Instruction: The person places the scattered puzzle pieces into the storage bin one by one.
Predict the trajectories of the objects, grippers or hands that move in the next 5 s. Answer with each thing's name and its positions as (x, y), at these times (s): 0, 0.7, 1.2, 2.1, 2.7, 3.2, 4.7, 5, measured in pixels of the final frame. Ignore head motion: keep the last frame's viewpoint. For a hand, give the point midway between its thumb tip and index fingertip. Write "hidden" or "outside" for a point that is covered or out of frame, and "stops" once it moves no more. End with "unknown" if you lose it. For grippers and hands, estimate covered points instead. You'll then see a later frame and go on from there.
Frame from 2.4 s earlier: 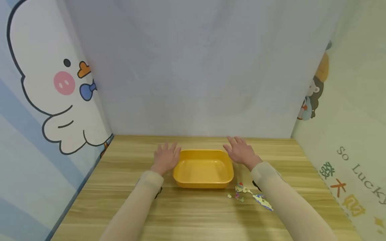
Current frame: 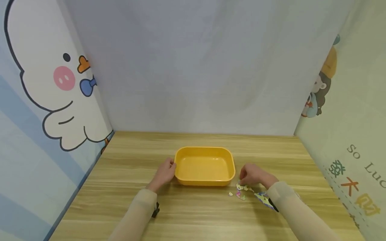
small red and blue puzzle piece: hidden (240, 181) (242, 178) (226, 156) (206, 155) (192, 158) (186, 164) (186, 163)
right hand: (235, 178) (236, 179) (237, 173) (221, 153) (201, 152) (189, 154) (184, 160) (185, 160)

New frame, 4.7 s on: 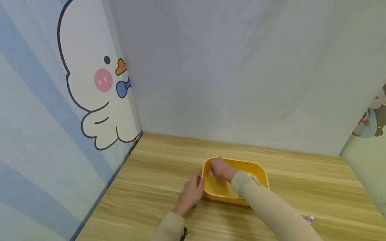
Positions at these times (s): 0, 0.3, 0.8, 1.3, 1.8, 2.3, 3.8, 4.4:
right hand: (211, 170) (211, 170) (214, 169) (227, 164) (244, 164) (261, 166) (274, 202) (274, 202)

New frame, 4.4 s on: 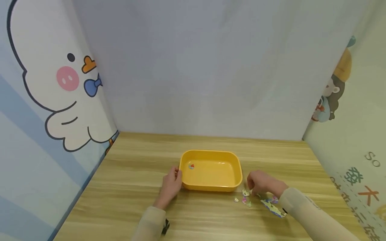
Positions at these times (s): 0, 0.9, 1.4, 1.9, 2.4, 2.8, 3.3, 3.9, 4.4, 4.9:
cream puzzle piece with a thin tail: (252, 193) (254, 188) (255, 179) (252, 171) (246, 163) (238, 159) (228, 157) (221, 158) (212, 161) (207, 162)
right hand: (247, 187) (247, 182) (249, 172) (245, 165) (239, 157) (232, 154) (223, 151) (216, 154) (208, 155) (203, 156)

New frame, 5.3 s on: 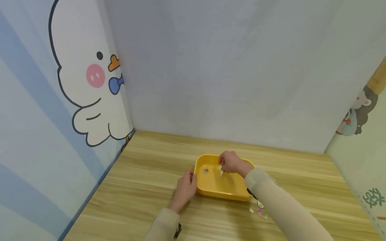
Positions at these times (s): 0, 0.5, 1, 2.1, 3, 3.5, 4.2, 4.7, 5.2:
cream puzzle piece with a thin tail: (221, 169) (214, 170) (213, 173) stops
right hand: (217, 164) (211, 165) (211, 167) (211, 166) (239, 163) (248, 164) (255, 169) (258, 180) (259, 197)

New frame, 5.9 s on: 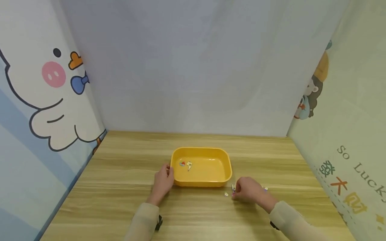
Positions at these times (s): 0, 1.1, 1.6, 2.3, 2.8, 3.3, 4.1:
small pink and purple puzzle piece: (233, 194) (232, 192) (232, 192) (234, 187) (234, 182) (227, 172) (212, 159)
right hand: (231, 190) (229, 189) (228, 189) (228, 184) (228, 178) (222, 169) (208, 157)

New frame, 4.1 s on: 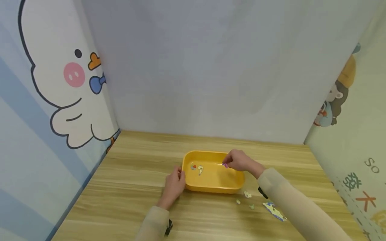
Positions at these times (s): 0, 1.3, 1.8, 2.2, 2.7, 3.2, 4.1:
small pink and purple puzzle piece: (226, 165) (214, 165) (208, 167) (206, 167) (206, 168) (207, 169) (208, 170)
right hand: (221, 161) (209, 161) (206, 164) (204, 164) (203, 165) (203, 165) (221, 162)

